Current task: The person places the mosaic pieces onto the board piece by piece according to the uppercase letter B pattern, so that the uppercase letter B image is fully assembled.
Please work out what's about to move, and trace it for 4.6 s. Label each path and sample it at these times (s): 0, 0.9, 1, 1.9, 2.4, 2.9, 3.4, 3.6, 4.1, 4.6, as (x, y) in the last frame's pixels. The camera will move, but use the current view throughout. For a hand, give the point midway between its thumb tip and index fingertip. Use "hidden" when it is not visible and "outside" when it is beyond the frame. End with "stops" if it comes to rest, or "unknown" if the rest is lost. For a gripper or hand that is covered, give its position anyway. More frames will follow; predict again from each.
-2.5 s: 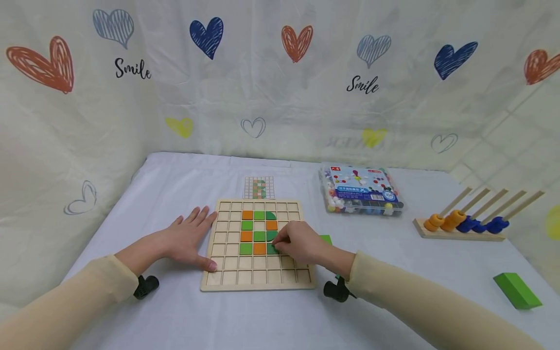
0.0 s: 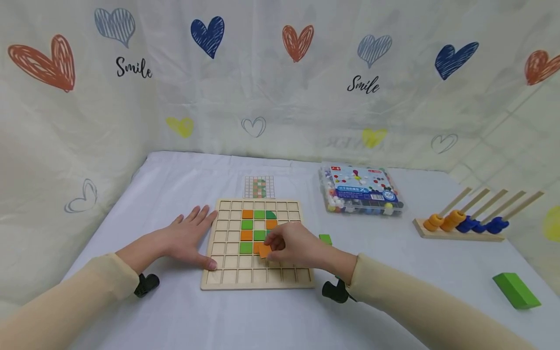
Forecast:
orange square tile: (264, 251) (244, 260) stops
right hand: (273, 256) (253, 266) (252, 266) (252, 266) (257, 262) (313, 240) (335, 240) stops

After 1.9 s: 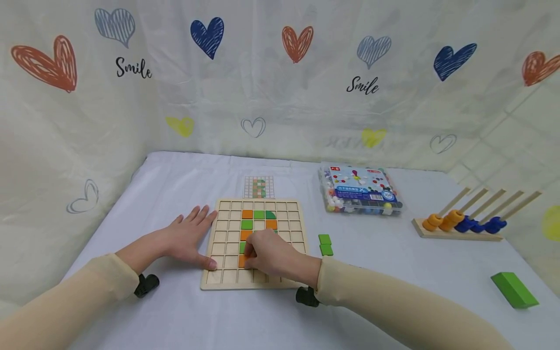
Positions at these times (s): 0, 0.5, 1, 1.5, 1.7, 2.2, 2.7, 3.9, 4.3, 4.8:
light green square tile: (325, 239) (325, 239) (325, 239) (325, 239) (325, 239) (325, 235) (324, 233) (247, 276) stops
right hand: (252, 266) (257, 262) (313, 240) (335, 240) (334, 240) (336, 237) (334, 237) (258, 281) (254, 283) (253, 280)

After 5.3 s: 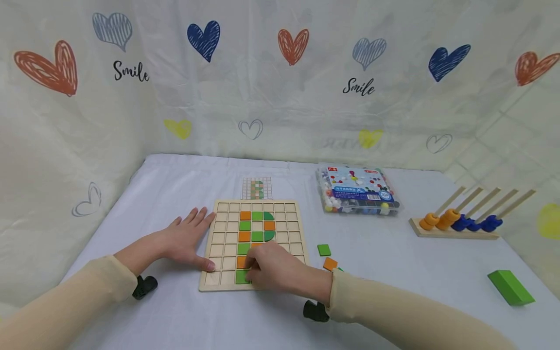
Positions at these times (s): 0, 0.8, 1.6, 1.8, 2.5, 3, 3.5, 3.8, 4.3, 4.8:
orange square tile: (330, 263) (330, 264) (327, 261) (327, 262) (289, 263) (260, 274) stops
right hand: (254, 276) (336, 260) (334, 267) (336, 268) (298, 267) (268, 279) (265, 281) (264, 281) (264, 279) (281, 266)

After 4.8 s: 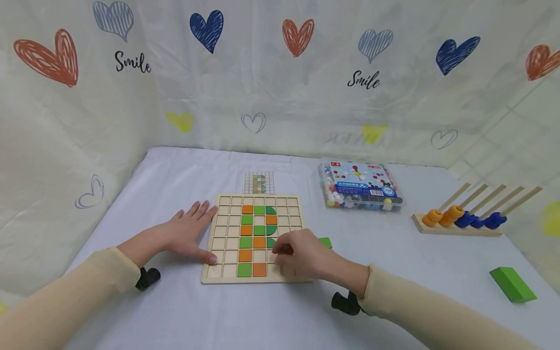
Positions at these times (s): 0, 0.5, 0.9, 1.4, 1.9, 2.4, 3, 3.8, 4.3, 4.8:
light green square tile: (326, 242) (325, 242) (325, 242) (325, 242) (310, 241) (280, 251) (273, 255) stops
right hand: (283, 260) (333, 241) (334, 244) (334, 244) (319, 244) (290, 253) (283, 259) (281, 257) (282, 259) (306, 249)

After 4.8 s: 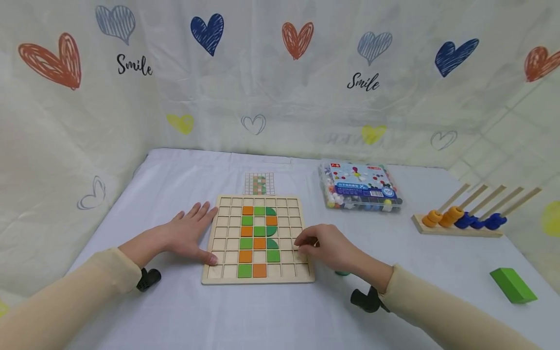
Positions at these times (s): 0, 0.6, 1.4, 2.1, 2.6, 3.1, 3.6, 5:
dark green quarter-circle tile: (341, 273) (343, 270) (337, 265) (291, 256) (277, 260) (273, 269) stops
right hand: (306, 250) (346, 266) (339, 268) (299, 257) (285, 259) (283, 268) (282, 270) (288, 266)

